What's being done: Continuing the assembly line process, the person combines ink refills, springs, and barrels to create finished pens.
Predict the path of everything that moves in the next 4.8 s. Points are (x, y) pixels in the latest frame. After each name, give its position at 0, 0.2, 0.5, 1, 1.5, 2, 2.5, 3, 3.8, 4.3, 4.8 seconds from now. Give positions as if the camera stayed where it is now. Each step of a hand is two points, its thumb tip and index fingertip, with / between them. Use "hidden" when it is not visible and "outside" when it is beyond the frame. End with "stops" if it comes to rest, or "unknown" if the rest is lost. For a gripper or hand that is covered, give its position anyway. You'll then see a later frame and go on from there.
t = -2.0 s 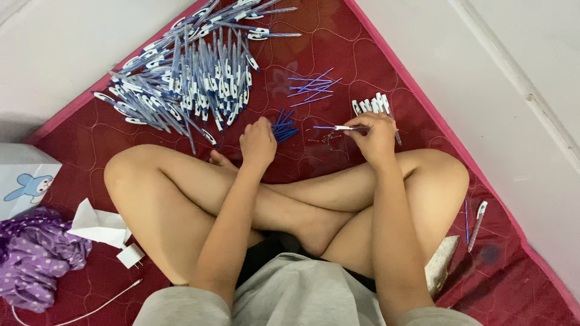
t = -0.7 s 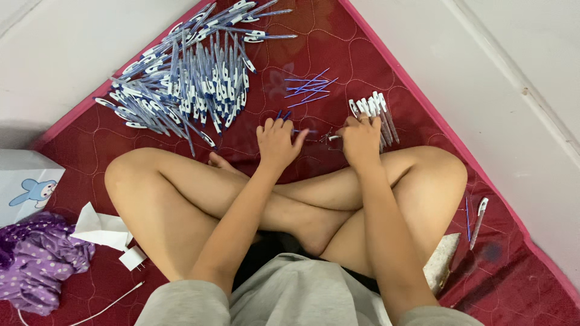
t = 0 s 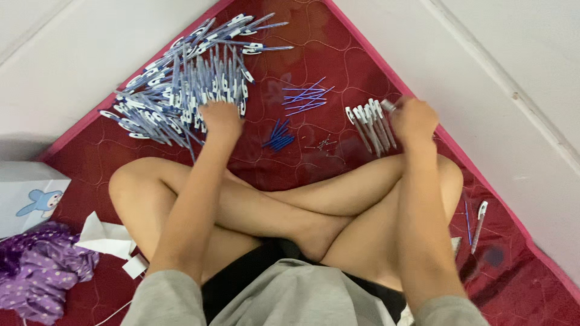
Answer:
clear pen with white clip: (395, 112) (392, 115) (389, 122) (389, 123) (389, 123) (389, 123) (389, 123) (389, 123) hidden hidden hidden
clear pen with white clip: hidden hidden (211, 123) (307, 147) (316, 149) (342, 131) (346, 135) (353, 138) (386, 113) (384, 115) (387, 122)
clear pen with white clip: hidden hidden hidden hidden hidden hidden hidden hidden hidden (222, 93) (262, 120)
thin blue ink refill: hidden hidden hidden hidden hidden (308, 133) (314, 143) (314, 146) (303, 92) (299, 80) (299, 80)
left hand: (239, 117)/(229, 115) (233, 135)/(217, 131) (225, 130)/(218, 130) (297, 149)/(296, 146) (302, 146)/(297, 155) (276, 133)/(278, 145) (266, 132)/(266, 146) (289, 149)/(283, 136) (296, 119)/(290, 117) (233, 108)/(230, 108) (249, 129)/(244, 133)
right hand: (395, 109)/(395, 107) (391, 114)/(392, 107) (385, 117)/(397, 103) (306, 155)/(302, 137) (315, 150)/(314, 151) (335, 133)/(332, 128) (350, 129)/(341, 134) (356, 130)/(348, 136) (386, 115)/(385, 105) (387, 118)/(393, 106) (331, 133)/(334, 112)

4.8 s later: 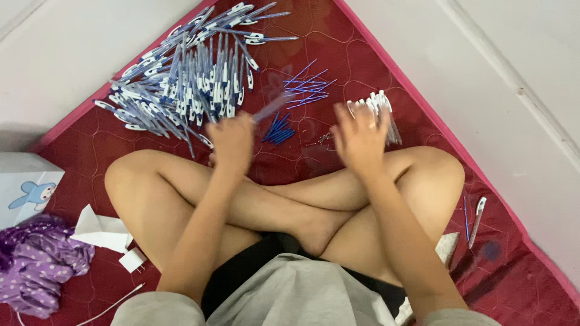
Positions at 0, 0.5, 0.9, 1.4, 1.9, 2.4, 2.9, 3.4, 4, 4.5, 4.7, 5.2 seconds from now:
clear pen with white clip: (263, 112) (315, 145) (322, 138) (323, 133) (351, 125) (318, 137) (344, 134) (385, 102) (386, 111) hidden hidden hidden
clear pen with white clip: hidden hidden hidden hidden hidden hidden hidden hidden hidden (232, 76) (267, 93) (325, 143)
thin blue ink refill: hidden hidden hidden hidden hidden (299, 143) (301, 141) (302, 82) hidden hidden hidden hidden
short dark blue plastic rod: hidden hidden (290, 139) (291, 137) (276, 132) (300, 129) (300, 129) hidden hidden hidden hidden hidden
left hand: (249, 121)/(243, 125) (299, 146)/(294, 149) (286, 132)/(285, 152) (289, 132)/(284, 149) (273, 125)/(278, 137) (300, 136)/(301, 138) (288, 133)/(289, 134) (292, 83)/(287, 84) (269, 111)/(250, 100) (240, 83)/(235, 90) (247, 113)/(239, 120) (304, 144)/(303, 153)
right hand: (334, 126)/(337, 104) (316, 145)/(321, 148) (322, 142)/(321, 136) (329, 132)/(328, 129) (356, 119)/(359, 122) (327, 129)/(321, 135) (353, 124)/(346, 129) (386, 106)/(389, 106) (381, 114)/(395, 108) (382, 106)/(396, 99) (332, 113)/(341, 93) (325, 148)/(326, 146)

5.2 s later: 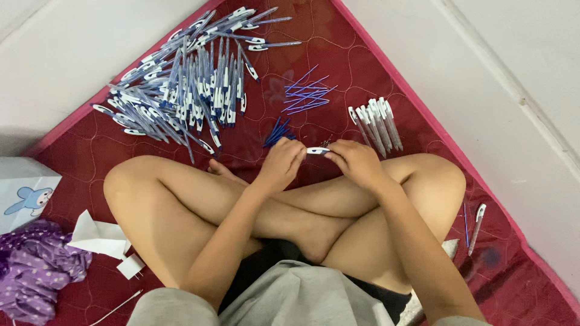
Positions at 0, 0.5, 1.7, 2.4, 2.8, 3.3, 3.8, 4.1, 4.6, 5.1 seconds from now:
clear pen with white clip: (327, 150) (349, 132) (349, 136) (382, 110) (382, 108) (383, 115) (383, 115) (383, 115) (383, 115) hidden
clear pen with white clip: (246, 60) (246, 60) (246, 60) (246, 60) (246, 60) (246, 58) (315, 139) (319, 143) (329, 137) (364, 123)
thin blue ink refill: hidden (308, 133) (300, 144) (270, 75) stops
left hand: (305, 150)/(305, 159) (275, 131)/(276, 144) (288, 135)/(290, 151) (290, 104)/(284, 105) (272, 98)/(258, 87) (255, 67)/(257, 67) (291, 138)/(296, 140) (300, 142)/(292, 157) (298, 136)/(296, 155) (272, 128)/(273, 143)
right hand: (326, 154)/(327, 152) (347, 133)/(345, 130) (348, 127)/(347, 131) (386, 116)/(385, 105) (379, 120)/(389, 109) (378, 112)/(385, 100) (316, 139)/(317, 142) (316, 141)/(317, 147) (332, 137)/(331, 137) (366, 122)/(369, 126)

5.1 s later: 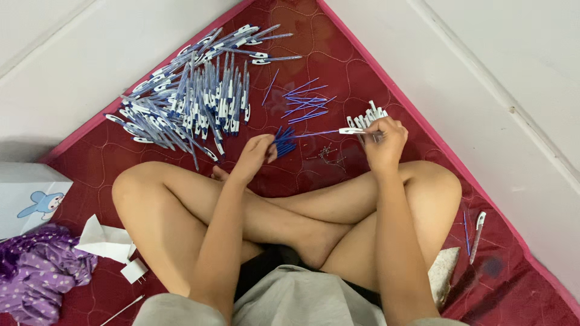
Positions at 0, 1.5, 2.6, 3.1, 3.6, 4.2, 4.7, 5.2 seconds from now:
clear pen with white clip: (362, 131) (390, 120) (395, 125) stops
clear pen with white clip: hidden hidden (320, 160) (322, 162) (335, 152) (356, 150) (349, 133) (340, 144)
thin blue ink refill: (318, 133) (308, 99) hidden hidden hidden hidden hidden hidden
left hand: (273, 136)/(274, 150) (276, 135)/(267, 138) (308, 165)/(303, 158) (304, 156)/(298, 170) (298, 147)/(293, 163) (267, 138)/(264, 154) (270, 138)/(268, 153) (262, 135)/(259, 150)
right hand: (365, 131)/(366, 134) (389, 132)/(393, 125) (319, 161)/(319, 158) (318, 164)/(319, 161) (327, 157)/(327, 150) (356, 151)/(351, 148) (341, 133)/(343, 134) (333, 146)/(332, 146)

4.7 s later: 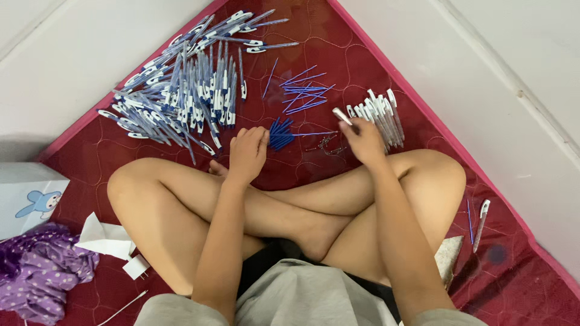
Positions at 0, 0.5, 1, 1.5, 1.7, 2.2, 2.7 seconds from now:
clear pen with white clip: (349, 123) (340, 134) (387, 114) stops
thin blue ink refill: (314, 134) (314, 134) (304, 89) (306, 88) hidden hidden hidden
left hand: (267, 131)/(266, 147) (259, 128)/(256, 144) (289, 91)/(285, 90) (286, 77)/(284, 73) (278, 73)/(278, 70) (284, 117)/(284, 113) (253, 95)/(242, 90)
right hand: (341, 123)/(343, 124) (333, 137)/(332, 137) (379, 120)/(378, 106) (369, 123)/(382, 107) (370, 120)/(388, 102) (372, 116)/(393, 98) (376, 113)/(392, 97)

